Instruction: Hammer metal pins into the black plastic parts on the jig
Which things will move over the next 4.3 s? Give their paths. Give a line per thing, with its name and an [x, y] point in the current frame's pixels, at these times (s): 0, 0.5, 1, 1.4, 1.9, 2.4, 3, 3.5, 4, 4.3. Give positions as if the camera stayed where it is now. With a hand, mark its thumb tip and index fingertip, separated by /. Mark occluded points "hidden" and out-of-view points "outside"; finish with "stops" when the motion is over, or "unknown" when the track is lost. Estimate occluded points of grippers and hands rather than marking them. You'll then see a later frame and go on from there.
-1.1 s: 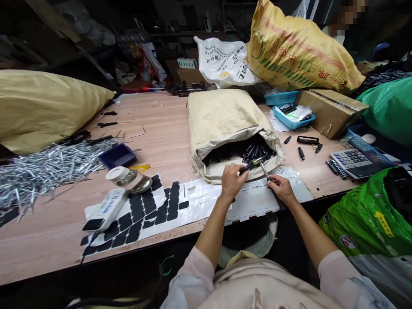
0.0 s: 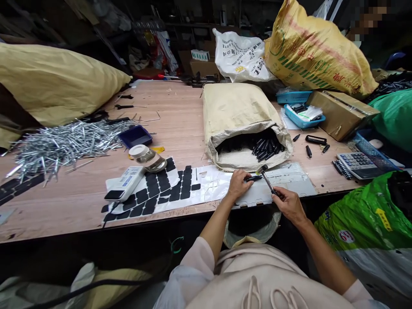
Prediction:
small hammer with black grip: [269, 185] [267, 185] [271, 174] [271, 168] stops
left hand: [252, 181]/[252, 178] [252, 181]/[252, 178] [251, 181]/[251, 178] [252, 182]/[252, 179] [261, 218]/[263, 199] [283, 151]/[276, 136] [252, 145]/[250, 145] [248, 168]/[248, 166] [248, 163]/[249, 161] [250, 164]/[250, 163]
right hand: [273, 194]/[271, 188] [270, 197]/[267, 190] [271, 181]/[269, 176] [272, 177]/[270, 173] [272, 177]/[270, 173] unknown

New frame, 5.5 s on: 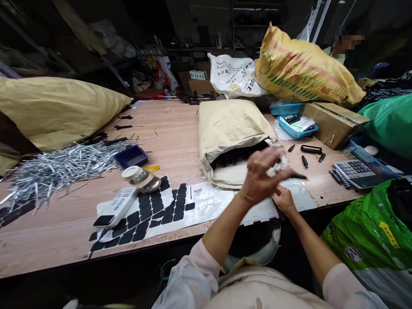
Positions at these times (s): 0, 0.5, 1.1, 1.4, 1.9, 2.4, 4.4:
small hammer with black grip: [276, 191] [269, 184] [262, 184] [260, 185] [264, 181] [265, 183] hidden
black plastic part: [295, 175] [245, 178] [246, 178] [245, 178] [246, 176] [256, 238] [328, 212]
left hand: [280, 174]/[278, 165] [246, 181]/[244, 176] [245, 180]/[245, 177] [245, 180]/[244, 177] [244, 179]/[243, 177] [251, 244]/[253, 237] [320, 214]/[325, 207]
right hand: [270, 189]/[268, 187] [269, 191]/[268, 186] [263, 192]/[261, 186] [262, 192]/[260, 187] [264, 188]/[263, 185] [265, 188]/[264, 186] unknown

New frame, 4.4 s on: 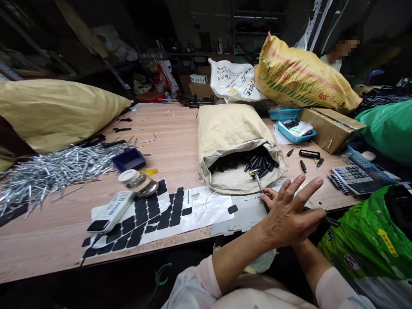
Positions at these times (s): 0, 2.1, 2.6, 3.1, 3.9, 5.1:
small hammer with black grip: hidden hidden hidden [258, 183] [266, 193] [263, 186]
black plastic part: [325, 219] [326, 233] [286, 197] [276, 202] [244, 185] [245, 183]
left hand: [318, 221]/[322, 214] [316, 235]/[325, 230] [278, 199]/[282, 194] [269, 204]/[272, 194] [244, 188]/[244, 183] [244, 187]/[244, 183]

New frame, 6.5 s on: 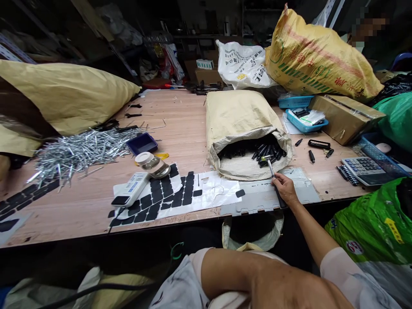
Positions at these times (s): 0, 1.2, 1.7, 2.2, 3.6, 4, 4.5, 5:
small hammer with black grip: [272, 173] hidden hidden [270, 167] [273, 175] [267, 177] [264, 178] [269, 170]
black plastic part: hidden hidden hidden hidden [253, 170] [252, 170] [250, 170] [256, 178]

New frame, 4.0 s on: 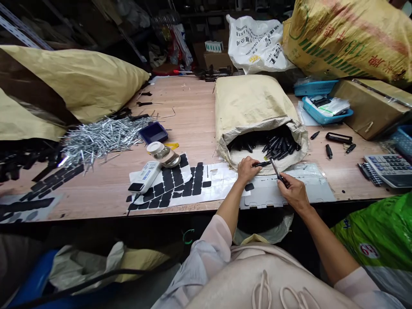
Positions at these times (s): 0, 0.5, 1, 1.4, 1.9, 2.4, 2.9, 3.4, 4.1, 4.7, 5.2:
small hammer with black grip: [277, 172] [273, 172] [279, 165] [281, 166] [283, 164] [283, 162] [282, 165] [281, 165] [278, 172] [282, 168] [284, 169]
black plastic part: [261, 164] [259, 163] [265, 173] hidden hidden hidden hidden hidden hidden hidden hidden
black plastic part: hidden hidden hidden hidden hidden [249, 148] [263, 163] [263, 163] [261, 163] [263, 162] [257, 219]
left hand: [260, 168]/[260, 164] [260, 167]/[260, 164] [264, 178]/[264, 174] [251, 227]/[252, 218] [277, 161]/[274, 158] [250, 151]/[247, 152] [261, 167]/[261, 163] [261, 167]/[261, 164] [262, 166]/[262, 163] [261, 165]/[262, 162] [258, 229]/[260, 218]
right hand: [278, 181]/[276, 174] [275, 181]/[272, 175] [281, 171]/[278, 168] [281, 172]/[279, 168] [283, 170]/[282, 166] [283, 169]/[281, 166] [282, 170]/[280, 166] [281, 171]/[279, 167] [281, 181]/[279, 174] [282, 177]/[281, 171] [284, 176]/[283, 172]

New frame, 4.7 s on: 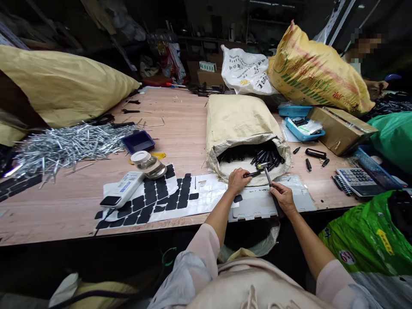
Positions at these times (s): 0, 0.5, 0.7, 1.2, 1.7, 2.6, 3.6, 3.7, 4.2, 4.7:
small hammer with black grip: [269, 179] [271, 181] [272, 179] [273, 178] [270, 180] [260, 185] [267, 180] stops
black plastic part: [252, 174] [246, 232] hidden hidden hidden hidden hidden hidden hidden hidden
left hand: [250, 177]/[251, 174] [247, 243]/[248, 232] [256, 213]/[256, 209] [254, 161]/[255, 159] [247, 179]/[248, 175] [247, 178]/[248, 174] [245, 190]/[245, 187] [236, 166]/[236, 164] [225, 157]/[225, 156] [234, 156]/[229, 160]
right hand: [270, 188]/[268, 183] [272, 188]/[270, 183] [273, 187]/[271, 183] [273, 185]/[271, 182] [271, 188]/[270, 182] [263, 194]/[261, 188] [268, 188]/[267, 184] stops

